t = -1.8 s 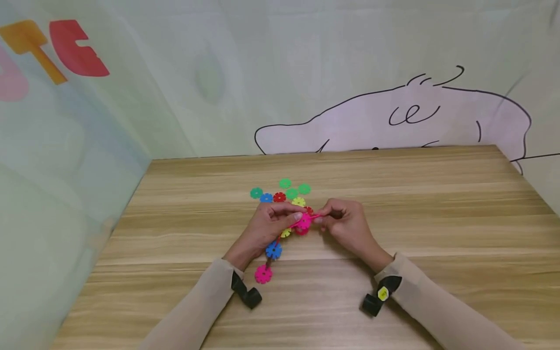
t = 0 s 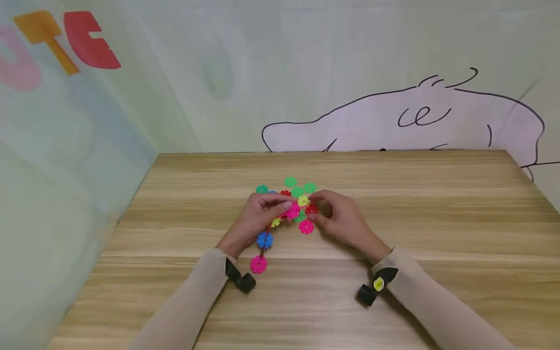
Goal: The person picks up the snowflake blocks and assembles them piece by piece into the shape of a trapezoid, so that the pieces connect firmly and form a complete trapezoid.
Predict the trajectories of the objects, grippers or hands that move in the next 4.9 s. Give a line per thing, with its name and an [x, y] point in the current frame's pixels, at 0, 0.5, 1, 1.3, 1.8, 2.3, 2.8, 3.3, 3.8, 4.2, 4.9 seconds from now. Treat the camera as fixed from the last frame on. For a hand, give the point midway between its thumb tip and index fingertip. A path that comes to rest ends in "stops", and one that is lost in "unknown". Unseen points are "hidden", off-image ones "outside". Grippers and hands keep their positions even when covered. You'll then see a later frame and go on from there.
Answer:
multicolored snowflake block chain: [273, 229] [274, 229] [274, 230] [274, 229] [274, 229] [274, 231] [274, 232] [279, 233] [278, 238] [274, 244] [270, 241]
pink snowflake block: [302, 208] [304, 206] [304, 207] [304, 206] [304, 207] [304, 209] [304, 210] [305, 208] [299, 212] [296, 218] [292, 217]
red snowflake block: [312, 210] [318, 210] [322, 206] [323, 200] [318, 201] [315, 204] [312, 205] [314, 201] [307, 206] [302, 209] [299, 208]
right hand: [298, 207] [303, 207] [305, 205] [306, 201] [304, 201] [302, 202] [300, 201] [303, 196] [298, 201] [297, 205] [292, 215]

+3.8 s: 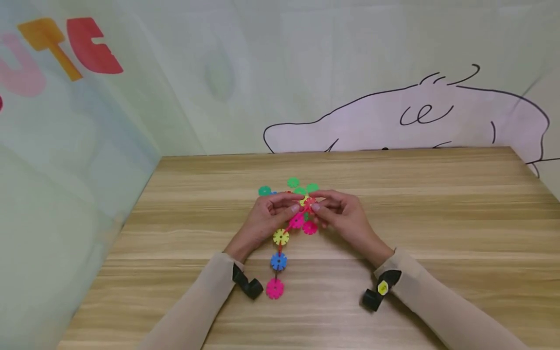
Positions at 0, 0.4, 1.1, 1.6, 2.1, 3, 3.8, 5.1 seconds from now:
multicolored snowflake block chain: [281, 239] [276, 245] [273, 242] stops
pink snowflake block: [302, 213] [298, 218] [295, 217] [295, 217] [294, 217] [295, 219] [292, 218] [289, 216]
red snowflake block: [309, 206] [304, 210] [302, 208] [301, 208] [300, 208] [302, 210] [298, 210] [295, 208]
pink snowflake block: [310, 227] [310, 227] [309, 225] [314, 224] [316, 217] [313, 209] [308, 208] [305, 204]
right hand: [300, 201] [299, 206] [294, 216] [297, 216] [299, 212] [302, 211] [300, 205] [308, 193]

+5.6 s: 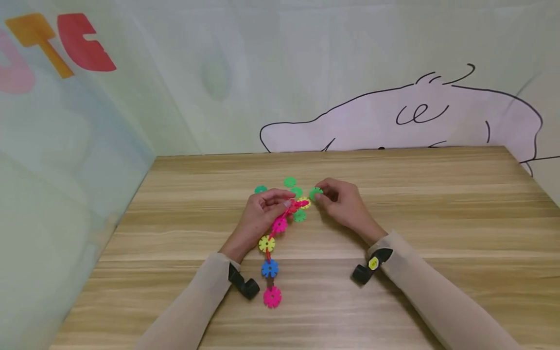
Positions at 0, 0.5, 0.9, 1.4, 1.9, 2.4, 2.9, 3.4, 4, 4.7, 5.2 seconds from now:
multicolored snowflake block chain: [267, 244] [266, 243] [266, 243] [268, 247] [277, 254] [284, 254] [281, 253] [278, 250] [279, 251] [283, 254] [279, 249]
pink snowflake block: [285, 216] [285, 216] [285, 216] [285, 217] [287, 221] [286, 224] [283, 224] [281, 223] [283, 225] [284, 229] [281, 225]
red snowflake block: [291, 208] [291, 208] [291, 208] [290, 210] [292, 212] [289, 214] [287, 215] [285, 213] [287, 217] [288, 220] [284, 216]
green snowflake block: [315, 194] [314, 200] [312, 203] [310, 203] [304, 197] [302, 198] [301, 199] [299, 198] [302, 202] [302, 204] [297, 199]
yellow snowflake block: [304, 202] [304, 202] [304, 202] [304, 202] [304, 202] [304, 202] [308, 204] [312, 197] [309, 196] [308, 196] [306, 191]

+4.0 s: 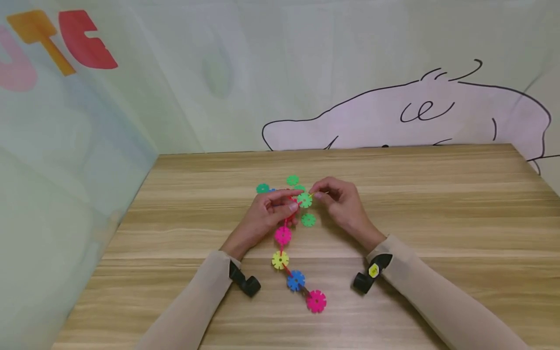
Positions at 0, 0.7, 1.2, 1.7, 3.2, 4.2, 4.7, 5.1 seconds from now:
pink snowflake block: [285, 224] [287, 228] [283, 224] [283, 224] [282, 225] [285, 229] [281, 236] [265, 238]
red snowflake block: [290, 216] [290, 219] [287, 214] [286, 214] [286, 214] [289, 221] [281, 226] [262, 226]
pink snowflake block: hidden [295, 205] hidden hidden hidden [295, 208] [281, 212] [271, 215]
green snowflake block: [304, 200] [304, 203] [300, 198] [300, 198] [300, 200] [305, 205] [295, 207] [269, 205]
yellow snowflake block: [312, 194] [311, 195] [309, 190] [309, 191] [310, 192] [314, 198] [303, 200] [273, 196]
green snowflake block: [308, 220] [308, 220] [308, 220] [312, 217] [326, 190] [322, 193] [311, 193] [279, 187]
left hand: [290, 200] [290, 201] [286, 196] [286, 196] [288, 198] [291, 204] [287, 200] [266, 190]
right hand: [302, 193] [301, 194] [303, 203] [297, 211] [316, 186] [310, 186] [299, 185] [292, 179]

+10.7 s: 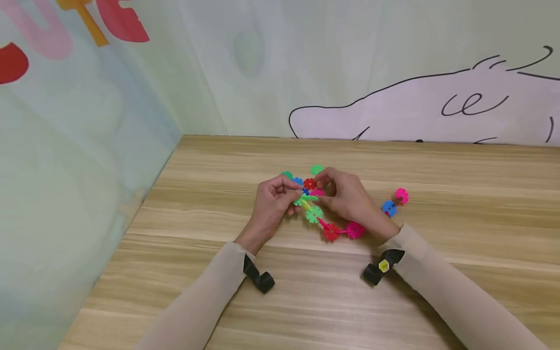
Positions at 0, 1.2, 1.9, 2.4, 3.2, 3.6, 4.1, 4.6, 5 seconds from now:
pink snowflake block: [318, 193] [325, 185] [325, 190] stops
right hand: [305, 191] [314, 184] [315, 189] [314, 192] [312, 192] [313, 192] [313, 191] [313, 191] [314, 180]

